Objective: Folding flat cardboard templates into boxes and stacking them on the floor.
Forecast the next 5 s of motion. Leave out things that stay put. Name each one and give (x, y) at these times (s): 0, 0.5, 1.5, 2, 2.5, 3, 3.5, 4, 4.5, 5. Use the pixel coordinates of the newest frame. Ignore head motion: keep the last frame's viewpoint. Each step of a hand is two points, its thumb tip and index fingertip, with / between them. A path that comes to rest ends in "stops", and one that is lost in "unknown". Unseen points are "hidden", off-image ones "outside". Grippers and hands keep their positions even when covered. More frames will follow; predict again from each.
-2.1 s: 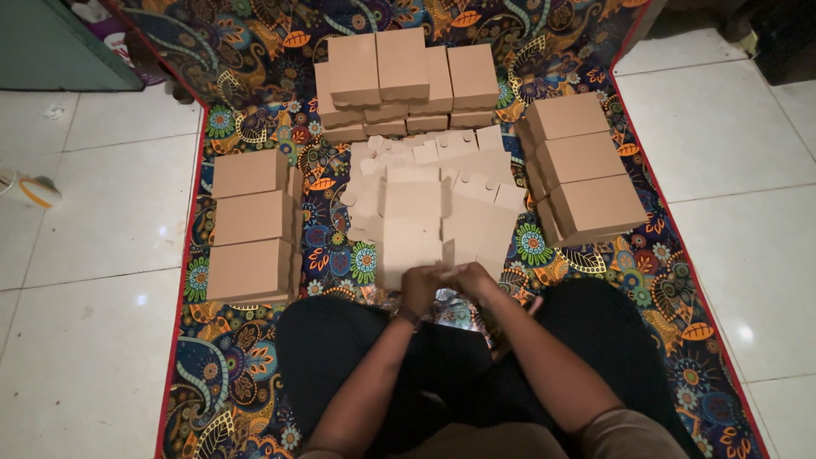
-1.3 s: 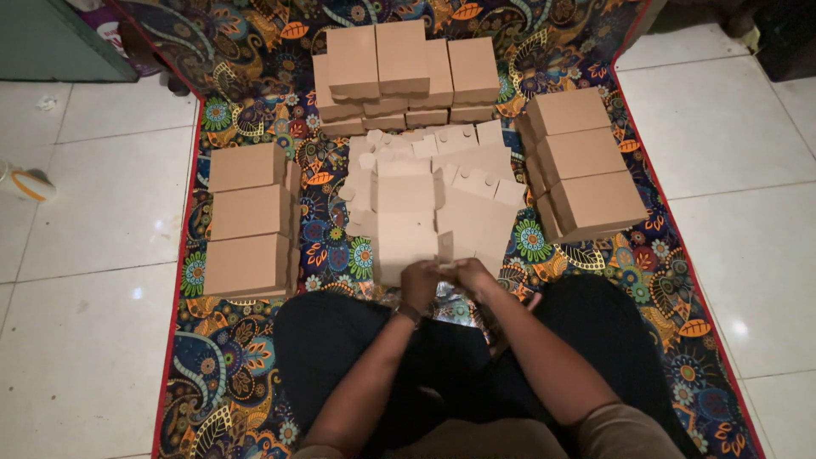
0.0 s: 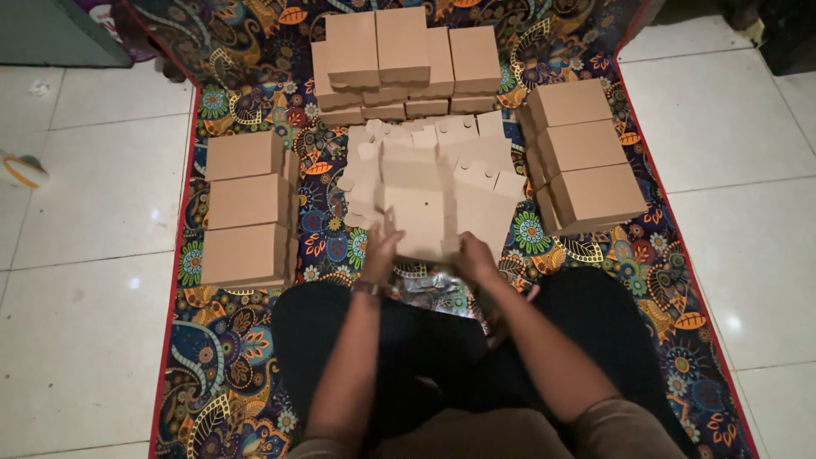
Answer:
brown cardboard box template: (416, 210) (474, 223) (462, 236) stops
left hand: (411, 231)/(394, 221) (466, 271)/(460, 235) (433, 251)/(434, 261) (433, 251)/(431, 259) (432, 250)/(429, 260) (434, 252)/(427, 250) (438, 249)/(432, 251) (437, 252)/(431, 250) (428, 246)/(431, 250) (447, 250)/(428, 250)
right hand: (442, 262)/(448, 253) (481, 211)/(486, 202) (435, 256)/(436, 254) stops

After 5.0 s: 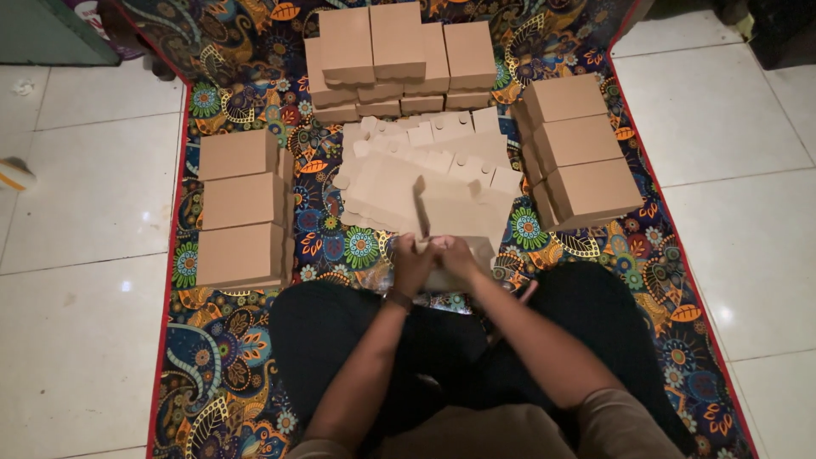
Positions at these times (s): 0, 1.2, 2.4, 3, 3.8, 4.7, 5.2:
brown cardboard box template: (455, 229) (420, 214) (396, 228) (397, 234) (402, 231) (416, 228) (436, 247)
left hand: (440, 243)/(422, 243) (399, 231)/(396, 243) (418, 234)/(419, 228) (432, 249)/(429, 241) (431, 244)/(429, 240) (396, 229)/(363, 212) (425, 240)/(431, 220)
right hand: (427, 244)/(425, 246) (447, 218)/(460, 211) (432, 236)/(433, 237) (436, 240)/(439, 244) (440, 251)/(431, 251) (451, 234)/(454, 228) (465, 201)/(472, 192)

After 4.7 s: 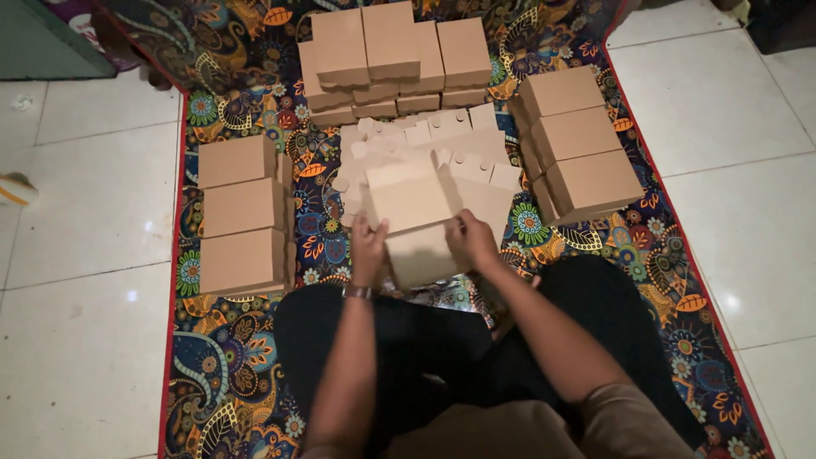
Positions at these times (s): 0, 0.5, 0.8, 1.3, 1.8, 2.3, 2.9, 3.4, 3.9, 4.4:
brown cardboard box template: (416, 223) (436, 242) (436, 246) (435, 239) (438, 238) (449, 247) (450, 250) (418, 235) (405, 226) (404, 228)
left hand: (395, 225)/(362, 208) (425, 235)/(431, 214) (424, 224)/(427, 216) (427, 215)/(431, 214) (440, 221)/(437, 216) (440, 228)/(432, 221) (436, 232)/(427, 212) (377, 214)/(370, 193) (419, 228)/(412, 224) (429, 228)/(434, 227)
right hand: (451, 228)/(454, 222) (465, 195)/(471, 185) (445, 216)/(446, 213) (428, 226)/(430, 225) (431, 226)/(432, 224) (438, 227)/(443, 224) (425, 232)/(436, 243) (463, 213)/(465, 203) (433, 221)/(430, 217) (433, 226)/(435, 226)

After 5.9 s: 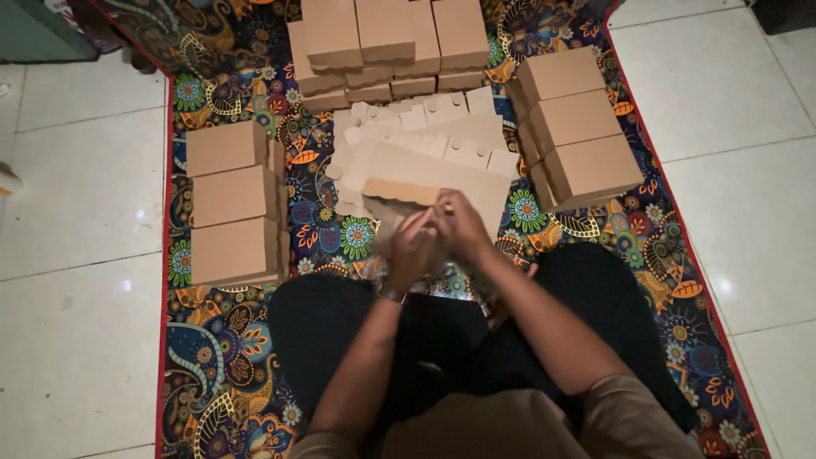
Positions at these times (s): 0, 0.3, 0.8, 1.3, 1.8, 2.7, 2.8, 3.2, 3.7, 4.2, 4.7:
brown cardboard box template: (403, 219) (426, 221) (420, 217) (416, 225) (416, 232) (420, 228) (418, 229) (422, 224) (414, 218) (463, 55) (443, 34)
left hand: (432, 228)/(429, 210) (393, 221)/(365, 191) (377, 218)/(384, 191) (377, 229)/(391, 214) (374, 254)/(392, 209) (402, 235)/(388, 219) (400, 230)/(393, 222) (400, 231)/(388, 221) (419, 238)/(373, 213) (397, 230)/(404, 217) (406, 220)/(407, 202)
right hand: (433, 214)/(442, 203) (464, 201)/(475, 175) (464, 206)/(451, 179) (453, 223)/(444, 211) (449, 255)/(428, 229) (436, 252)/(441, 224) (434, 252)/(438, 228) (438, 233)/(462, 208) (438, 229)/(454, 220) (485, 81)/(495, 90) (460, 57)/(472, 70)

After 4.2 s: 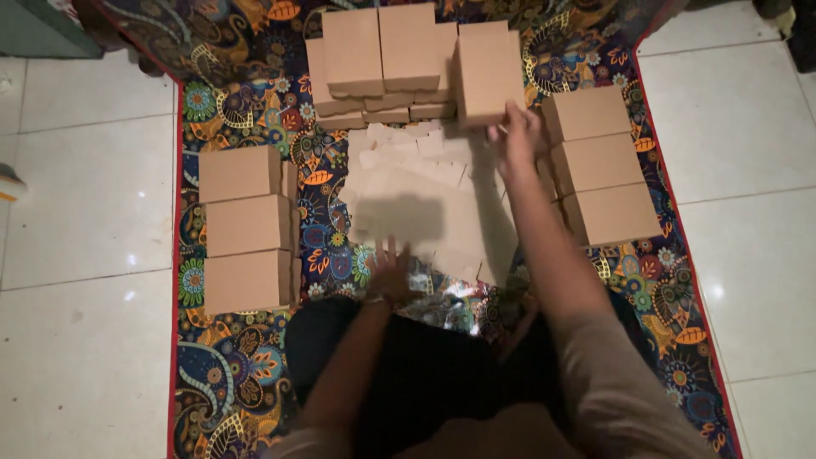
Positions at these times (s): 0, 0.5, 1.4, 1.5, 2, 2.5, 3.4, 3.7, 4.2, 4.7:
brown cardboard box template: (490, 77) (464, 32) (472, 113) stops
flat cardboard box template: (433, 212) (433, 212) (433, 212) (433, 212) (445, 249) (446, 266) (438, 271) (438, 269) (435, 263) (430, 242)
left hand: (401, 250)/(411, 239) (412, 241)/(415, 225) (429, 289)/(412, 238) (428, 280)/(408, 240) (401, 278)/(387, 257) (411, 288)/(394, 273) (431, 289)/(417, 275) (403, 291)/(407, 283) (425, 285)/(396, 244) (434, 266)/(425, 248)
right hand: (510, 100)/(518, 108) (482, 63)/(493, 76) (472, 287)/(468, 256) (470, 289)/(467, 265) (468, 295)/(469, 286) (464, 293)/(465, 293) (444, 307)/(441, 301) (477, 274)/(498, 264) (464, 282)/(465, 246) (445, 270)/(441, 251)

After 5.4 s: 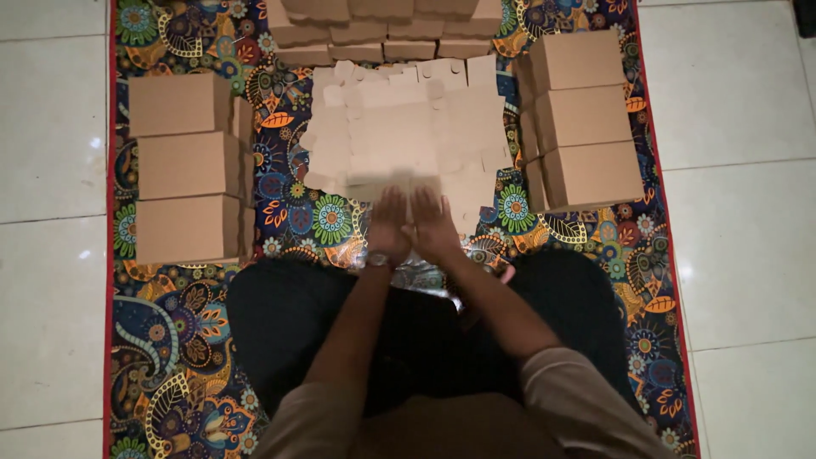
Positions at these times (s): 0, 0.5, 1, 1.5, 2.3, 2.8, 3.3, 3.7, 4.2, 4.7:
flat cardboard box template: (400, 163) (415, 164) (414, 185) (409, 192) (414, 202) (414, 209) (417, 203) (416, 209) (414, 203) (415, 191)
left hand: (411, 222)/(407, 193) (377, 188)/(375, 179) (388, 199)/(358, 179) (403, 200)/(394, 180) (385, 182)/(345, 167) (407, 169)/(389, 152) (385, 147)/(363, 125) (387, 151)/(387, 129) (403, 217)/(370, 187) (392, 216)/(378, 182)
right hand: (402, 228)/(413, 194) (456, 178)/(460, 172) (444, 197)/(472, 175) (415, 203)/(426, 172) (432, 170)/(442, 152) (407, 178)/(421, 164) (425, 131)/(434, 122) (423, 143)/(428, 137) (427, 214)/(441, 185) (456, 195)/(470, 163)

